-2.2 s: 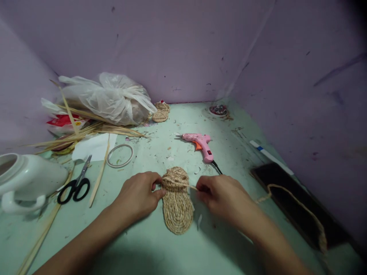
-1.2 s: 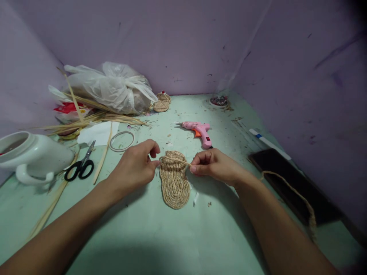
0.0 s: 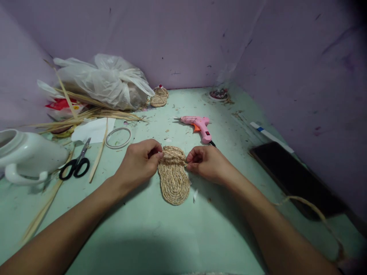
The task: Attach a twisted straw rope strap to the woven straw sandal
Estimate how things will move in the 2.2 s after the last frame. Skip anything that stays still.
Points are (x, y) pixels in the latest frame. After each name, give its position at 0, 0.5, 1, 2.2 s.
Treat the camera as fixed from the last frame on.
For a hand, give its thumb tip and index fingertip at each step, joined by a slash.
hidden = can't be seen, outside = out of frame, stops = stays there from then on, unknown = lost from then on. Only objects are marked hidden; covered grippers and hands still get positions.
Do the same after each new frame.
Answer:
long twisted straw rope: (282, 202) (300, 224) (305, 230) (236, 201)
left hand: (161, 154)/(162, 157) (159, 158)/(164, 158) (177, 176)/(186, 169) (174, 171)/(183, 167)
right hand: (189, 168)/(187, 165) (191, 167)/(195, 161) (187, 174)/(192, 167) (196, 178)/(201, 183)

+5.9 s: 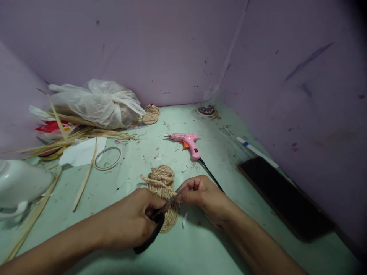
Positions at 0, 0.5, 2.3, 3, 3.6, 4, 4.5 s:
short twisted straw strap: (158, 186) (158, 185) (151, 190) (158, 176) (150, 170) (131, 187) (120, 192)
black-handled scissors: (159, 216) (160, 216) (87, 186) stops
left hand: (148, 229)/(155, 229) (153, 232)/(161, 233) (122, 211)/(139, 196) (157, 175)/(163, 181) (149, 171)/(153, 181) (140, 160)/(144, 168) (136, 170)/(138, 173)
right hand: (178, 200)/(176, 200) (179, 198)/(180, 200) (173, 186)/(176, 202) (157, 171)/(155, 173) (151, 161)/(150, 170) (136, 167)/(139, 179) (129, 170)/(134, 181)

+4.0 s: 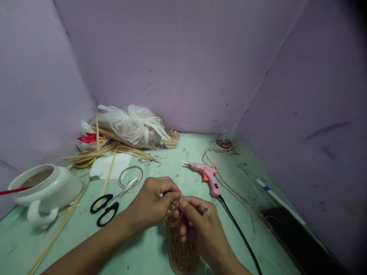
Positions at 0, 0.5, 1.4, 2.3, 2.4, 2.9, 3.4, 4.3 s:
short twisted straw strap: (173, 222) (164, 224) (163, 225) (167, 225) (167, 224) (167, 222) (168, 228) (169, 229)
thin white tape roll: (131, 177) (131, 177) (131, 177) (155, 172) (162, 179) (166, 194) (161, 198) (166, 199)
left hand: (177, 192)/(178, 201) (173, 202)/(174, 205) (109, 191)/(108, 189) (147, 179)/(148, 182) (153, 187)/(153, 190) (161, 204)/(159, 208) (153, 207)/(158, 212) (151, 203)/(152, 205)
right hand: (178, 201)/(174, 211) (171, 203)/(169, 213) (175, 205)/(175, 214) (175, 212)/(173, 221) (176, 216)/(172, 221) (175, 220)/(168, 221) (174, 215)/(169, 223) (180, 216)/(173, 224)

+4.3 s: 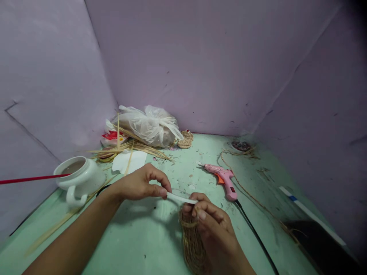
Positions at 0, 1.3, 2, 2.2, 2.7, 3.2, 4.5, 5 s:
short twisted straw strap: (188, 224) (185, 225) (183, 218) (184, 217) (188, 217) (188, 218) (190, 229) (194, 226)
thin white tape roll: (182, 196) (182, 202) (174, 191) (174, 188) (176, 186) (177, 187) (154, 173) (154, 173)
small white tape strip: hidden hidden hidden hidden hidden hidden (191, 202) (197, 210)
left hand: (169, 198)/(170, 200) (171, 204)/(180, 210) (175, 200)/(173, 211) (178, 199)/(178, 209) (179, 200)/(182, 206) (181, 203)/(184, 210) (184, 196)/(187, 207) (192, 207)/(191, 222)
right hand: (199, 213)/(191, 220) (191, 214)/(186, 223) (192, 220)/(184, 222) (192, 218)/(185, 222) (196, 214)/(191, 221) (196, 213)/(189, 215) (197, 208)/(194, 217) (204, 202)/(197, 207)

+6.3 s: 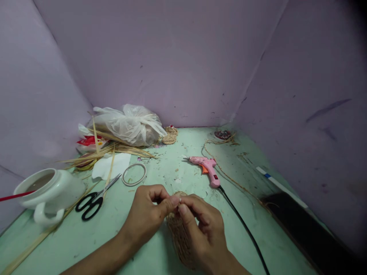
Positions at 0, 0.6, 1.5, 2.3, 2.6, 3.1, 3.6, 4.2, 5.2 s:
woven straw sandal: (181, 232) (181, 232) (181, 232) (181, 232) (181, 232) (181, 232) (187, 220) (187, 233) (187, 233)
short twisted straw strap: (172, 218) (174, 218) (175, 220) (173, 219) (179, 222) (179, 226) (173, 214) (179, 229) (170, 228)
small white tape strip: (180, 200) (178, 199) (175, 196) (173, 204) (175, 202) (176, 217) (172, 210) (179, 195) (177, 210)
left hand: (182, 200)/(171, 212) (172, 184)/(171, 178) (172, 203)/(174, 217) (168, 201)/(167, 214) (171, 199)/(174, 215) (173, 209)/(176, 223) (167, 208)/(164, 221) (179, 200)/(178, 207) (179, 211)/(179, 202)
right hand: (181, 208)/(170, 207) (188, 198)/(182, 207) (177, 203)/(179, 187) (179, 207)/(177, 211) (183, 190)/(182, 200) (178, 211)/(186, 206) (174, 216)/(170, 215) (177, 196)/(179, 199) (176, 207)/(173, 178)

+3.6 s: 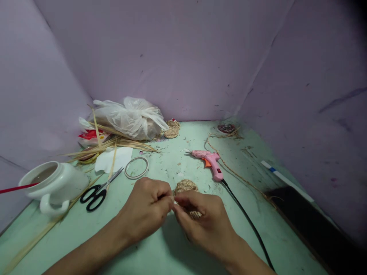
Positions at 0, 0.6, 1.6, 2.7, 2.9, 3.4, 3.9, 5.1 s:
woven straw sandal: (190, 212) (190, 225) stops
short twisted straw strap: (175, 206) (182, 221) (173, 219) (179, 228) (178, 229) (179, 229) (179, 229) (181, 230)
small white tape strip: (175, 202) (182, 188) (179, 202) (181, 184) (181, 186) (182, 187) (181, 187) (179, 189)
left hand: (169, 200)/(166, 213) (182, 193)/(181, 200) (182, 203)/(182, 195) (179, 190)/(180, 182) (184, 190)/(179, 192) (184, 191)/(180, 195) (180, 187)/(177, 190) (178, 189)/(178, 197)
right hand: (176, 208)/(173, 207) (180, 189)/(181, 192) (179, 200)/(175, 171) (177, 190)/(180, 192) (178, 192)/(180, 193) (179, 191)/(181, 196) (177, 193)/(178, 188) (177, 193)/(179, 195)

